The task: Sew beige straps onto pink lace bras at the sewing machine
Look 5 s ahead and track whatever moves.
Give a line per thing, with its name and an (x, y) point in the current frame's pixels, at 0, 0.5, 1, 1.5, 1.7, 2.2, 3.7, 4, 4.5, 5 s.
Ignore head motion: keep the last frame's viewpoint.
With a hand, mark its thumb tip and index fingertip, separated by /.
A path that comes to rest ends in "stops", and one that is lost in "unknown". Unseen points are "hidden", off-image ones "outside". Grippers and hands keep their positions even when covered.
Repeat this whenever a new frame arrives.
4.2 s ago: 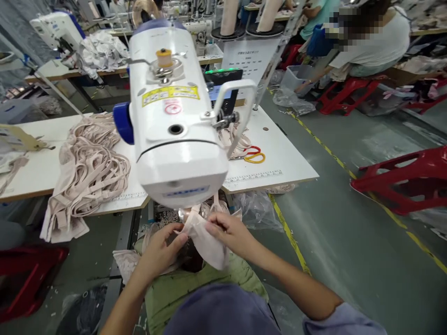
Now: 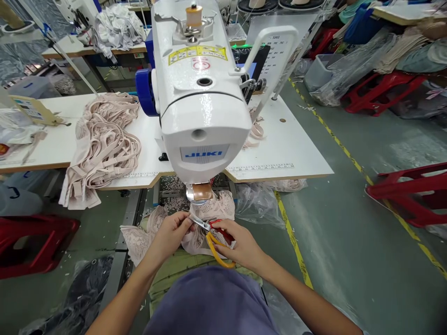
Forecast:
pink lace bra: (199, 231) (201, 230) (197, 232) (208, 225) (215, 221) (212, 203) (217, 203) stops
red and yellow handled scissors: (215, 237) (234, 236) (250, 158) (259, 157) stops
left hand: (193, 217)/(194, 228) (188, 213)/(190, 217) (181, 214)/(188, 213) (213, 216)/(208, 229) (205, 203)/(206, 213) (197, 198)/(197, 192) (196, 195)/(194, 188) (193, 198)/(192, 190) (200, 199)/(199, 193) (198, 200)/(199, 196)
right hand: (216, 245)/(211, 226) (233, 236)/(226, 223) (253, 163)/(252, 159) (219, 212)/(210, 216) (215, 190)/(218, 193) (206, 171)/(205, 171) unknown

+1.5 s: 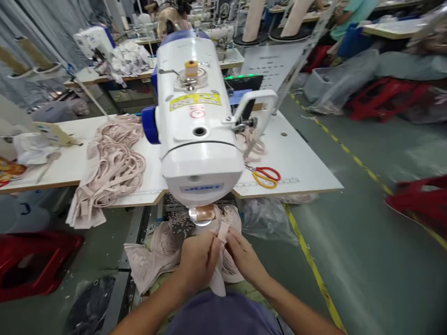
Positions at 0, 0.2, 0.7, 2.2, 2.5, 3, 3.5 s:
pink lace bra: (213, 249) (220, 246) (217, 225) (222, 225) stops
left hand: (218, 240)/(213, 254) (209, 225)/(211, 236) (202, 219)/(202, 212) (201, 217)/(198, 209) (197, 219)/(196, 211) (204, 220)/(203, 214) (203, 222)/(204, 217)
right hand: (224, 236)/(215, 239) (219, 212)/(222, 215) (210, 191)/(209, 190) unknown

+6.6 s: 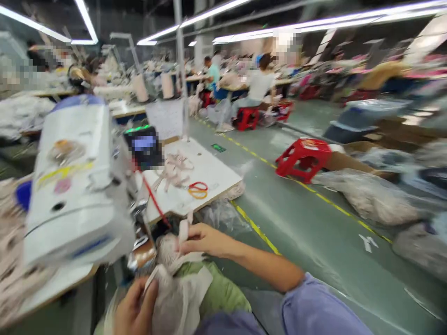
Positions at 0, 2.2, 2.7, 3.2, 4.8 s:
pink lace bra: (175, 284) (153, 287) (154, 285) (155, 280) (157, 274)

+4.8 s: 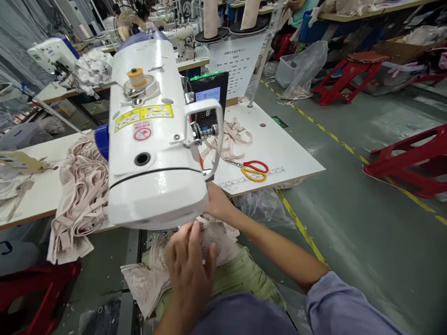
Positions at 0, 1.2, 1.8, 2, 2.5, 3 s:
left hand: (205, 242)/(196, 224) (205, 239)/(201, 218) (180, 232)/(178, 221) (176, 230)/(176, 223) (177, 234)/(173, 225) (175, 239)/(172, 228)
right hand: (194, 199)/(196, 200) (196, 197)/(193, 196) (202, 207)/(204, 206) (201, 219)/(206, 215) (201, 224)/(206, 216) (198, 225)/(203, 215)

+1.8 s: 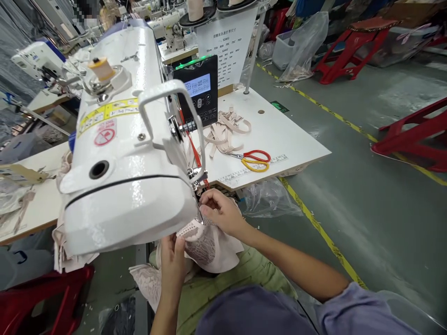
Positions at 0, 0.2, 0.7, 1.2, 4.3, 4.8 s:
left hand: (180, 234)/(177, 222) (175, 233)/(175, 224) (175, 237)/(172, 226) (174, 242)/(171, 230) unknown
right hand: (201, 206)/(203, 204) (200, 219)/(205, 214) (200, 224)/(205, 216) (197, 226)/(202, 214) unknown

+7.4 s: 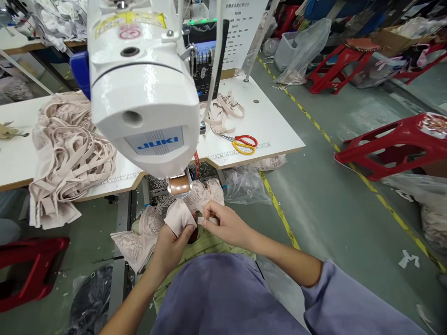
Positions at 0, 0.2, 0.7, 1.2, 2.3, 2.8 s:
pink lace bra: (178, 219) (180, 218) (182, 217) (181, 214) (165, 197) (164, 196)
left hand: (192, 224)/(195, 215) (195, 225)/(200, 223) (198, 224)/(198, 224) (198, 218)/(195, 221) (177, 215)/(178, 193) (177, 211)/(180, 188)
right hand: (205, 222)/(207, 221) (205, 225)/(207, 224) (201, 226)/(198, 226) unknown

